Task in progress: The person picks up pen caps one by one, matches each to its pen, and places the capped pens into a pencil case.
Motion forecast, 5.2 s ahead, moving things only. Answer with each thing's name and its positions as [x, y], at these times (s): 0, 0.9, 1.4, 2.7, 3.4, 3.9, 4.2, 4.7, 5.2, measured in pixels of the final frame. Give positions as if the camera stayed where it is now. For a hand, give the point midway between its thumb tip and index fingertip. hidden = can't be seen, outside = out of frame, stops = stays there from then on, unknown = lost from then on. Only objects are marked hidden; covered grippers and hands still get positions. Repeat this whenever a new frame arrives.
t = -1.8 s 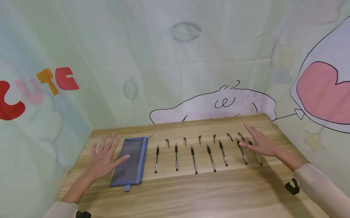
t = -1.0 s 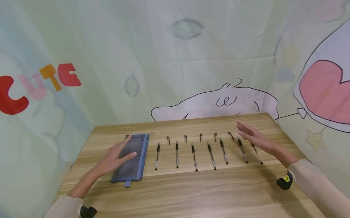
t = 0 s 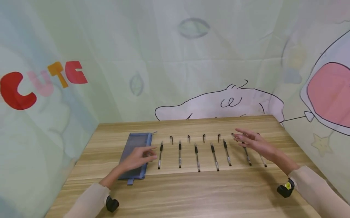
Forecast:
clear pen with black grip: [160, 156] [160, 156] [159, 155] [159, 157] [162, 159] stops
left hand: [151, 151] [156, 150] [155, 151] [154, 153] [157, 155] stops
right hand: [230, 132] [228, 134] [225, 136] [174, 132] [167, 132] [166, 134] [165, 137] [164, 139] [161, 136]

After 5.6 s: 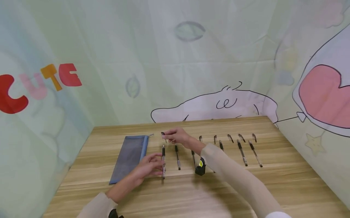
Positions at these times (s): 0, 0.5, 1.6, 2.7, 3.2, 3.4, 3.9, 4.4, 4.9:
clear pen with black grip: [164, 162] [166, 161] [168, 161] [165, 156] [159, 156] [158, 157] [156, 157] stops
clear pen cap with black clip: [164, 136] [167, 138] [167, 142] [167, 137] [159, 140] [160, 141] [157, 143] stops
left hand: [158, 157] [161, 157] [164, 157] [160, 152] [155, 153] [153, 153] [152, 154] [151, 155] [152, 151]
right hand: [157, 135] [160, 137] [160, 143] [159, 139] [167, 140] [170, 140] [177, 140] [180, 140] [184, 140]

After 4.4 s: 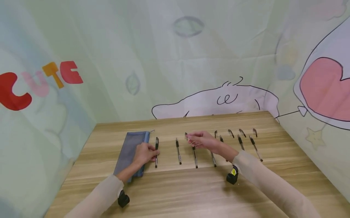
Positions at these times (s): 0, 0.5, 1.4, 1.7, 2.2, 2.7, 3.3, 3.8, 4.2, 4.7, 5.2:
clear pen cap with black clip: [186, 136] [186, 136] [186, 136] [186, 136] [186, 136] [186, 136] [186, 136] [186, 136] [186, 135] [186, 128] [181, 130]
left hand: [152, 151] [153, 147] [169, 150] [173, 150] [174, 152] [172, 149] [168, 151] [171, 152] [172, 153] stops
right hand: [181, 136] [185, 136] [187, 137] [188, 137] [188, 138] [191, 137] [183, 131] [179, 135] [179, 134] [178, 128] [174, 130]

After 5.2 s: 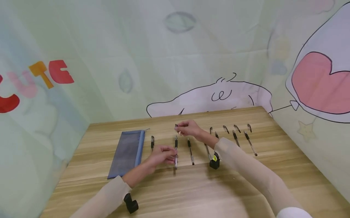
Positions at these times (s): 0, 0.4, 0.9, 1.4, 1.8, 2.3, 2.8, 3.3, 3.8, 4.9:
clear pen with black grip: [176, 152] [177, 153] [178, 154] [177, 151] [174, 148] [172, 145] [175, 144] [173, 147] [169, 150] [164, 151]
clear pen cap with black clip: [177, 128] [177, 129] [177, 131] [176, 133] [176, 130] [175, 128] [175, 127] [171, 132] [167, 135] [164, 138]
left hand: [170, 151] [171, 152] [172, 153] [171, 150] [170, 146] [168, 143] [171, 142] [168, 147] [165, 150] [159, 148]
right hand: [169, 128] [170, 129] [170, 130] [169, 133] [168, 132] [167, 130] [168, 128] [172, 131] [179, 133] [186, 135]

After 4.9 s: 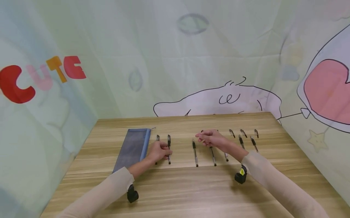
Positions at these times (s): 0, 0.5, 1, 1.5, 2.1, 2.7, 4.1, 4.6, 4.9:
clear pen with black grip: [195, 153] [195, 153] [195, 153] [197, 153] [189, 149] [180, 149] [186, 156] stops
clear pen cap with black clip: [202, 131] [202, 131] [202, 131] [202, 131] [202, 131] [202, 131] [200, 133] [191, 130] [188, 130]
left hand: [163, 147] [171, 143] [189, 150] [192, 153] [184, 147] [175, 148] [182, 154] stops
right hand: [191, 136] [196, 136] [202, 136] [204, 137] [204, 135] [201, 129] [193, 131] [183, 128] [181, 130]

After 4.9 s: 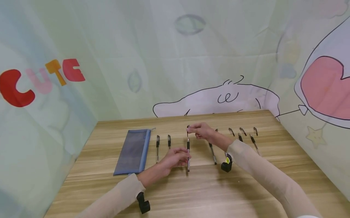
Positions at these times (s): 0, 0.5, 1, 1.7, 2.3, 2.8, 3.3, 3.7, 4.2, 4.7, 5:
clear pen with black grip: [189, 154] [189, 155] [187, 153] [184, 157] [186, 162] [187, 154] [185, 152] [183, 148] [181, 148] stops
clear pen cap with black clip: [188, 130] [187, 132] [186, 137] [187, 139] [188, 145] [188, 137] [187, 136] [182, 134] [182, 136] [179, 137] [179, 137]
left hand: [183, 153] [183, 153] [182, 151] [181, 154] [182, 158] [183, 152] [181, 150] [178, 147] [177, 147] [176, 149] [176, 146]
right hand: [181, 129] [180, 132] [179, 136] [179, 140] [180, 146] [180, 139] [183, 137] [189, 140] [196, 137] [202, 135] [204, 135]

